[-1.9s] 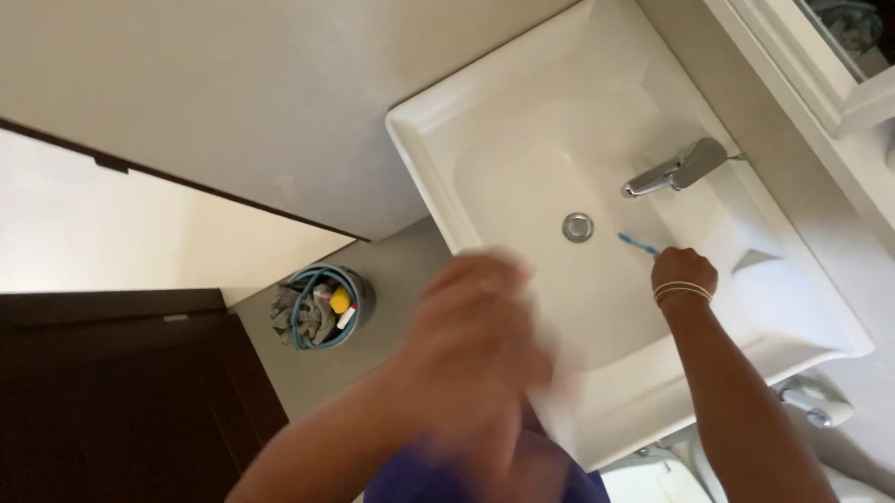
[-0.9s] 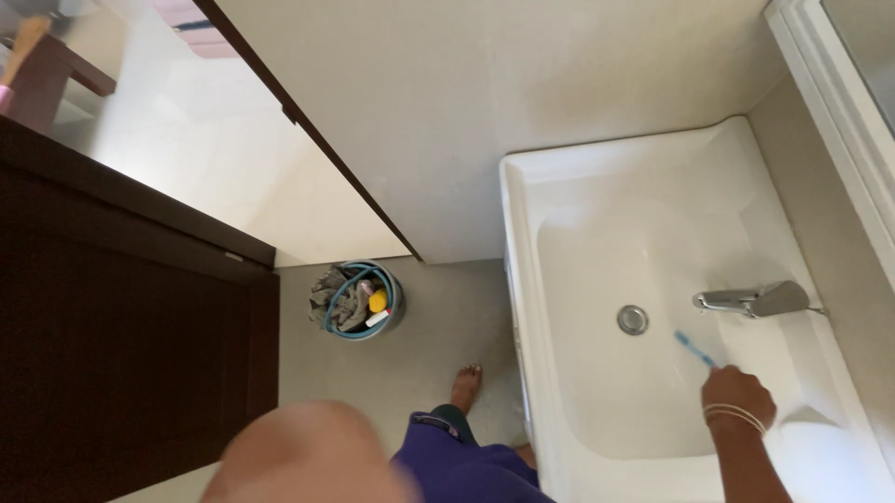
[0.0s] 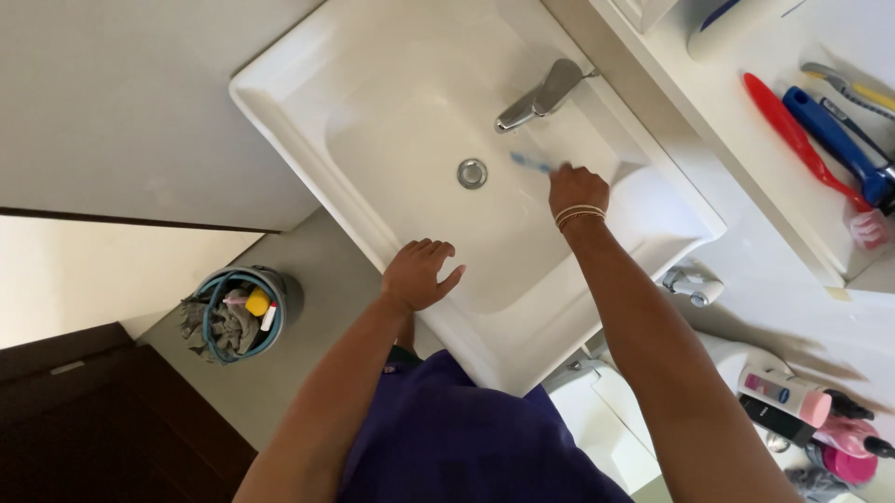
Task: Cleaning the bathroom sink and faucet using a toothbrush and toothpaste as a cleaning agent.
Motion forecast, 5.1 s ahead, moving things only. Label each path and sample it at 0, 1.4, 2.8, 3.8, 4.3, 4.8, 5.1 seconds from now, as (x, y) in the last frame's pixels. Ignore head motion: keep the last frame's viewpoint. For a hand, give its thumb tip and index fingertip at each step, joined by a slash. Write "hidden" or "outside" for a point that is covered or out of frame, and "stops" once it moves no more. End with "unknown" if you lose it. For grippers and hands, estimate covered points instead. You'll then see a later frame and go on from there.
blue toothbrush: (540, 166) (551, 173) (538, 184) (558, 191) (567, 199) (577, 190) (585, 207)
right hand: (552, 174)/(568, 187) (565, 174)/(579, 183) (548, 184)/(564, 194) (572, 199)/(589, 206) (579, 198)/(595, 208) (592, 199)/(613, 211) (598, 205)/(621, 218)

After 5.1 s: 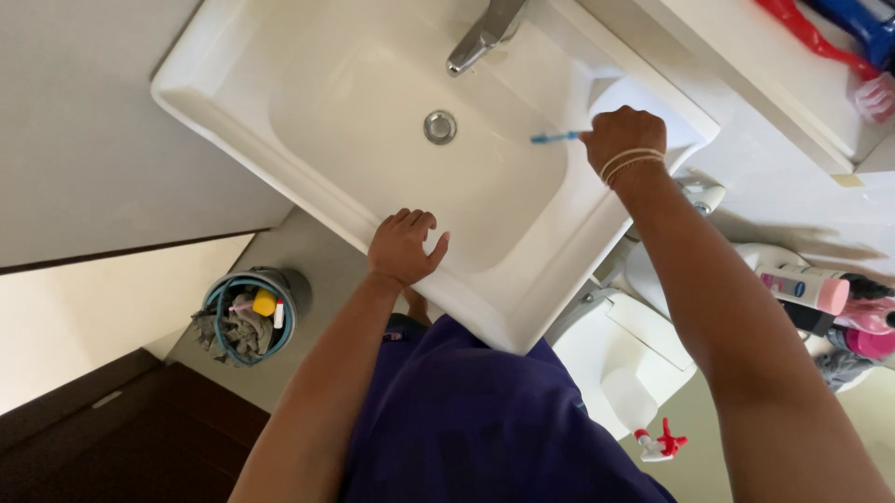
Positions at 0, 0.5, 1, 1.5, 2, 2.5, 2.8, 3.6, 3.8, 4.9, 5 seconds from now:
blue toothbrush: (566, 136) (572, 121) (566, 127) (529, 93) (504, 81) (506, 75) (511, 79) (545, 67) (534, 66) (534, 103) (564, 90)
right hand: (580, 130)/(607, 139) (592, 126)/(618, 135) (584, 125)/(609, 133) (551, 115)/(545, 128) (517, 104)/(513, 130) (521, 95)/(516, 119) (529, 97)/(528, 121) (552, 90)/(550, 118) (558, 85)/(556, 113) (563, 121)/(562, 150) (569, 120)/(565, 149)

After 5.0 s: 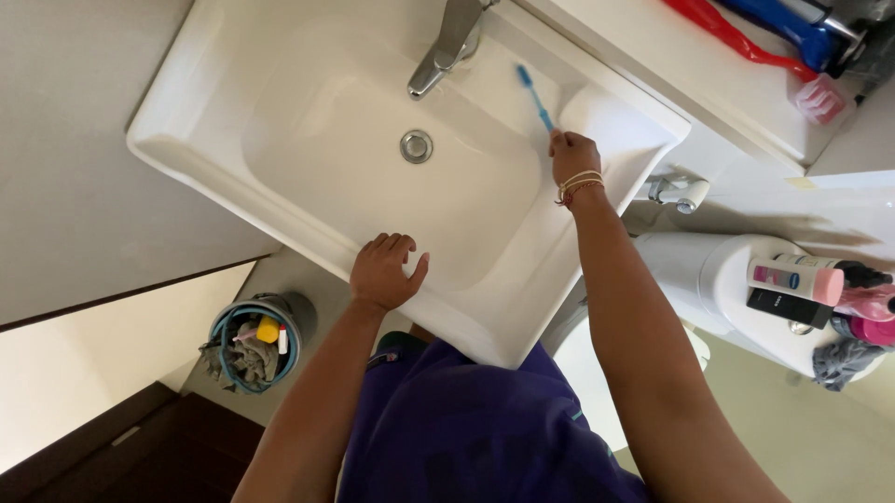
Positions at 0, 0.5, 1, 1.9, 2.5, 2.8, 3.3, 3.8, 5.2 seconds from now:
blue toothbrush: (538, 105) (549, 110) (545, 126) (536, 141) (517, 93) (541, 108) (548, 110) (533, 137) (528, 87)
right hand: (547, 133)/(546, 163) (557, 140)/(554, 168) (560, 153)/(556, 175) (557, 163)/(553, 185) (536, 118)/(535, 139) (552, 130)/(549, 151) (558, 138)/(552, 158) (553, 163)/(546, 186) (539, 113)/(538, 132)

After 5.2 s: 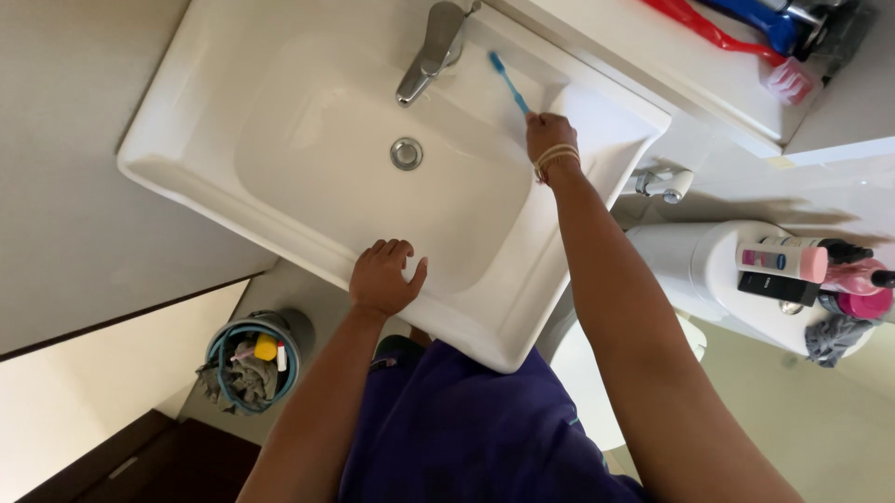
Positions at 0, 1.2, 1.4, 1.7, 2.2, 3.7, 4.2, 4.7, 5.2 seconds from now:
blue toothbrush: (515, 92) (541, 152) (531, 161) (540, 158) (497, 127) (492, 85) (503, 72) (513, 75) (514, 63)
right hand: (527, 117)/(527, 135) (551, 181)/(548, 208) (546, 183)/(543, 211) (546, 185)/(542, 213) (520, 145)/(518, 169) (513, 101)/(515, 120) (522, 89)/(533, 101) (534, 84)/(549, 93) (536, 83)/(552, 92)

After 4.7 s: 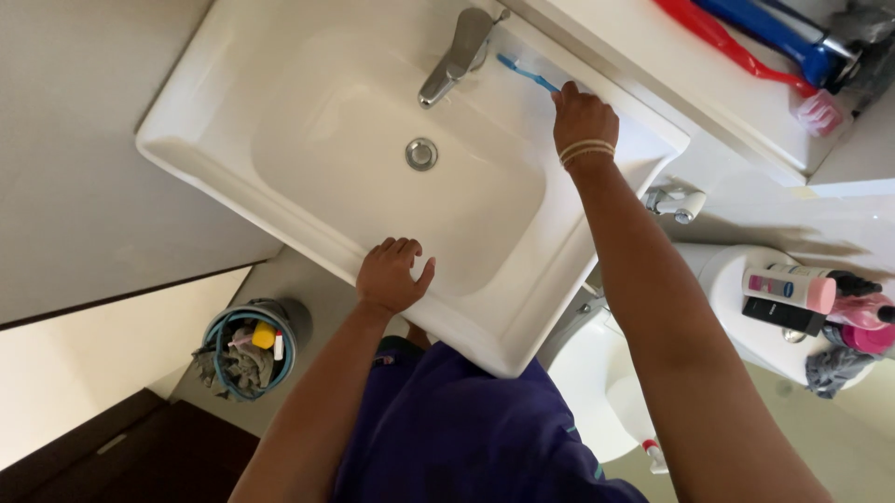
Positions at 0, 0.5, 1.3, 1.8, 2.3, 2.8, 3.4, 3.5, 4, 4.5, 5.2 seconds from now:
blue toothbrush: (534, 77) (536, 65) (538, 60) (550, 80) (543, 75) (556, 79) (577, 96) (580, 98) (587, 104) (586, 96) (595, 98)
right hand: (554, 88)/(569, 98) (557, 87)/(572, 98) (562, 85)/(576, 95) (570, 98)/(584, 106) (565, 94)/(580, 104) (578, 100)/(593, 109) (600, 113)/(616, 123) (601, 117)/(617, 127) (606, 117)/(623, 127) (608, 105)/(630, 97) (612, 95)/(628, 92)

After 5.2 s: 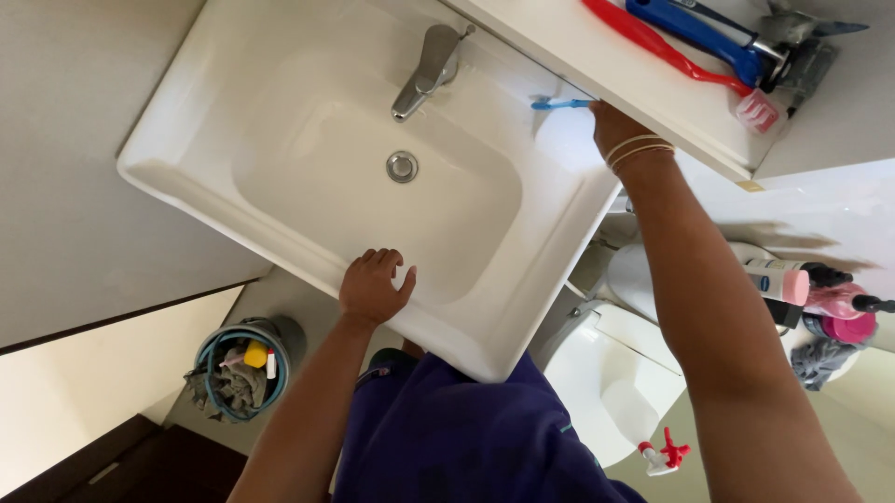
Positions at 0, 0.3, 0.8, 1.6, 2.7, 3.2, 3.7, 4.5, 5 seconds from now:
blue toothbrush: (571, 103) (555, 84) (565, 97) (524, 86) (538, 92) (493, 62) (525, 78) (544, 96) (565, 119)
right hand: (586, 100)/(602, 96) (578, 95)/(593, 93) (580, 103)/(599, 109) (542, 94)/(562, 96) (559, 108)/(574, 117) (514, 74)/(534, 74) (547, 100)/(563, 109) (568, 114)/(583, 125) (581, 132)/(596, 146)

